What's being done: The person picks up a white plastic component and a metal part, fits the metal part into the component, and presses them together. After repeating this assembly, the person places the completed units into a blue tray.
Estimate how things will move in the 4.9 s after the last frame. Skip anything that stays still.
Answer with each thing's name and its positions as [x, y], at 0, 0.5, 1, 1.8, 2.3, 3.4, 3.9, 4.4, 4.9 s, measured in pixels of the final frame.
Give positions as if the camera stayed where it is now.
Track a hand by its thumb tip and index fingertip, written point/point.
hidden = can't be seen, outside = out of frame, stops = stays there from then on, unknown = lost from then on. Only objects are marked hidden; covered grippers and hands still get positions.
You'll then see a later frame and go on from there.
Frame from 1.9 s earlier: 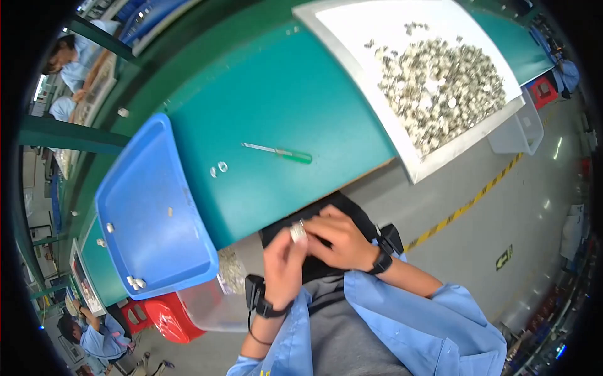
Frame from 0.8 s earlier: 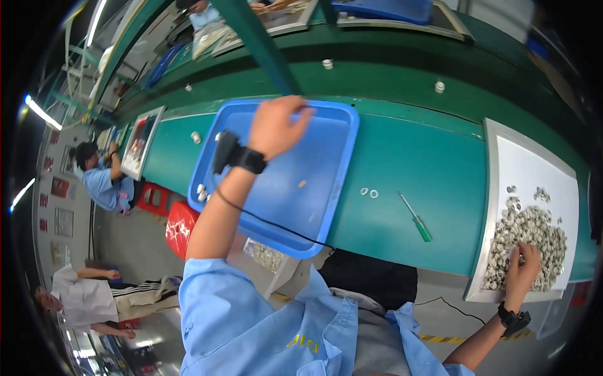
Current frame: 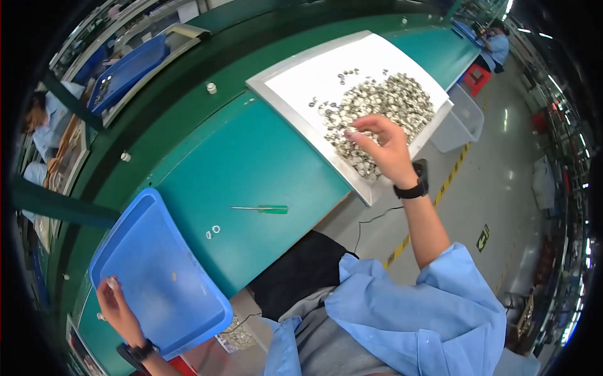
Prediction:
white plastic housing: [112, 282] [282, 242] [280, 234] [285, 268] [282, 264] [292, 248] [295, 248] [296, 250] [296, 244]
small metal contact insert: [351, 132] [318, 216] [309, 230] [308, 246] [305, 248] [299, 243] [301, 242] [302, 247] [298, 240]
left hand: [113, 284]/[110, 279] [306, 241]/[297, 224] [314, 236]/[299, 226] [316, 248]/[301, 247] [315, 260]/[298, 247] [275, 246]/[308, 244] [277, 245]/[306, 242] [284, 247]/[304, 246] [290, 246]/[302, 238]
right hand: [355, 138]/[354, 124] [321, 225]/[311, 207] [320, 229]/[304, 221] [317, 241]/[307, 236] [314, 247]/[307, 244] [306, 242]/[298, 237] [310, 240]/[301, 232] [312, 245]/[301, 235] [303, 251]/[299, 229]

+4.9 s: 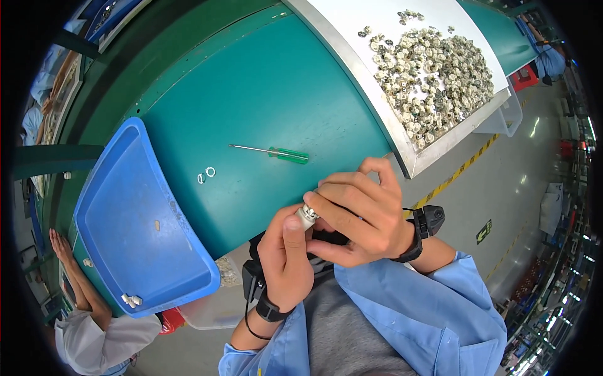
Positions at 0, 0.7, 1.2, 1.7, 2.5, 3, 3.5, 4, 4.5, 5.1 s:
white plastic housing: [305, 218] [316, 216] [310, 220] [318, 238] [298, 220] [298, 221] [329, 255] [335, 266] [335, 244] outside
small metal contact insert: [309, 211] [318, 207] [310, 216] [312, 230] [293, 215] [293, 216] [326, 249] [329, 247] [332, 243] outside
left hand: [297, 219]/[314, 206] [314, 220]/[314, 215] [315, 219]/[330, 216] [297, 242]/[331, 235] [287, 225]/[311, 225] [284, 223]/[309, 225] [314, 260]/[331, 252] [316, 273]/[331, 253] [321, 250]/[318, 223] [223, 6]/[215, 0]
right hand: [313, 226]/[313, 198] [317, 217]/[313, 200] [320, 219]/[316, 201] [315, 246]/[304, 225] [301, 232]/[294, 209] [299, 231]/[295, 209] [318, 257]/[316, 239] [322, 265]/[322, 252] [327, 245]/[324, 224] [424, 110]/[427, 104]

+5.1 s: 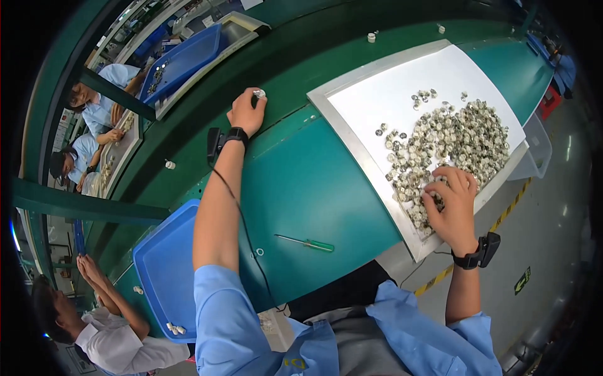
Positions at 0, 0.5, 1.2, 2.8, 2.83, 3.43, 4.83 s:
white plastic housing: [259, 95] [247, 107] [247, 107] [247, 107] [247, 107] [247, 107] hidden
small metal contact insert: [259, 92] [246, 103] [246, 103] hidden hidden hidden hidden
white plastic housing: hidden hidden [178, 326] [294, 319] [292, 319] [300, 304] [294, 312]
small metal contact insert: hidden hidden hidden [317, 310] [314, 310] [321, 298] [317, 302]
left hand: [262, 97]/[254, 89] [204, 212]/[197, 196] [178, 327]/[173, 324] [320, 313]/[313, 306] [321, 314]/[314, 306] [316, 300]/[318, 296] [300, 320]/[295, 300]
right hand: [432, 196]/[435, 189] [433, 188]/[431, 180] [440, 158]/[441, 146] [330, 312]/[324, 315] [329, 314]/[324, 317] [328, 300]/[324, 302] [325, 301]/[319, 293]

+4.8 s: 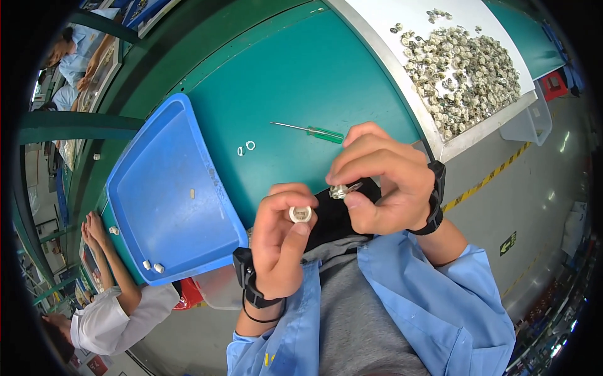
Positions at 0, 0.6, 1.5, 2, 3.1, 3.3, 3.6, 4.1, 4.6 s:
white plastic housing: [301, 213] [303, 222] [318, 236] [321, 221] [324, 227] [329, 228] [328, 224] [322, 223] [332, 224]
small metal contact insert: [338, 191] [316, 217] [333, 230] [327, 214] [323, 220] [325, 218] [324, 215] [326, 215] [329, 214]
left hand: [307, 226]/[302, 195] [312, 228]/[294, 215] [331, 237]/[322, 238] [325, 226]/[314, 221] [323, 239]/[344, 223] [315, 230]/[345, 220] [310, 230]/[343, 214] [309, 229]/[339, 194] [310, 228]/[347, 215]
right hand: [349, 190]/[343, 176] [322, 220]/[321, 205] [336, 236]/[336, 225] [332, 229]/[330, 215] [322, 229]/[329, 218] [327, 224]/[326, 213] [331, 223]/[324, 210] [331, 230]/[324, 218] [332, 225]/[325, 210]

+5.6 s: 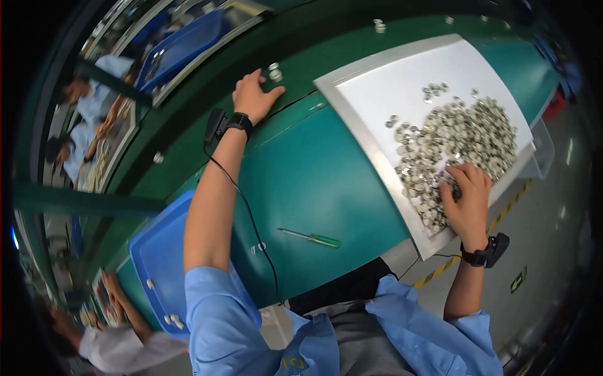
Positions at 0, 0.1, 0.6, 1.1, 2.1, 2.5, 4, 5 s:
white plastic housing: [150, 284] [150, 284] [150, 284] [150, 275] [152, 256] [294, 305] [304, 294] [318, 301]
small metal contact insert: hidden hidden hidden hidden [327, 275] hidden [322, 294] [321, 301]
left hand: [275, 85]/[261, 73] [267, 97]/[254, 83] [153, 294]/[147, 291] [152, 264]/[148, 261] [156, 261]/[157, 252] [307, 313]/[311, 303] [307, 302]/[297, 292] [322, 311]/[308, 297]
right hand: [449, 187]/[451, 178] [448, 183]/[451, 176] [455, 159]/[456, 146] [424, 201]/[424, 184] [334, 277]/[323, 262] [325, 304]/[304, 309] [327, 296]/[320, 289] [334, 300]/[326, 296]

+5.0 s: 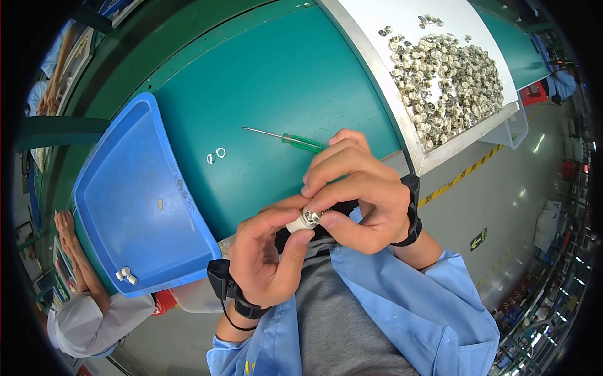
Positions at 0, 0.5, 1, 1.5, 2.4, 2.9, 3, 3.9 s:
white plastic housing: [300, 223] [299, 222] [298, 205] [309, 221] [300, 218] [303, 215] [304, 217] [301, 244]
small metal contact insert: [311, 216] [310, 217] [307, 195] [311, 211] [299, 211] [302, 206] [303, 206] [301, 239]
left hand: [309, 234]/[291, 211] [310, 228]/[293, 207] [311, 217]/[287, 191] [320, 220]/[316, 218] [301, 221]/[326, 207] [291, 219]/[324, 209] [291, 222]/[324, 210] [274, 240]/[309, 255]
right hand: [328, 214]/[318, 207] [327, 214]/[319, 213] [311, 203]/[313, 182] [306, 218]/[314, 203] [307, 222]/[307, 213] [308, 216]/[307, 203] [308, 214]/[309, 200] [318, 231]/[313, 227]

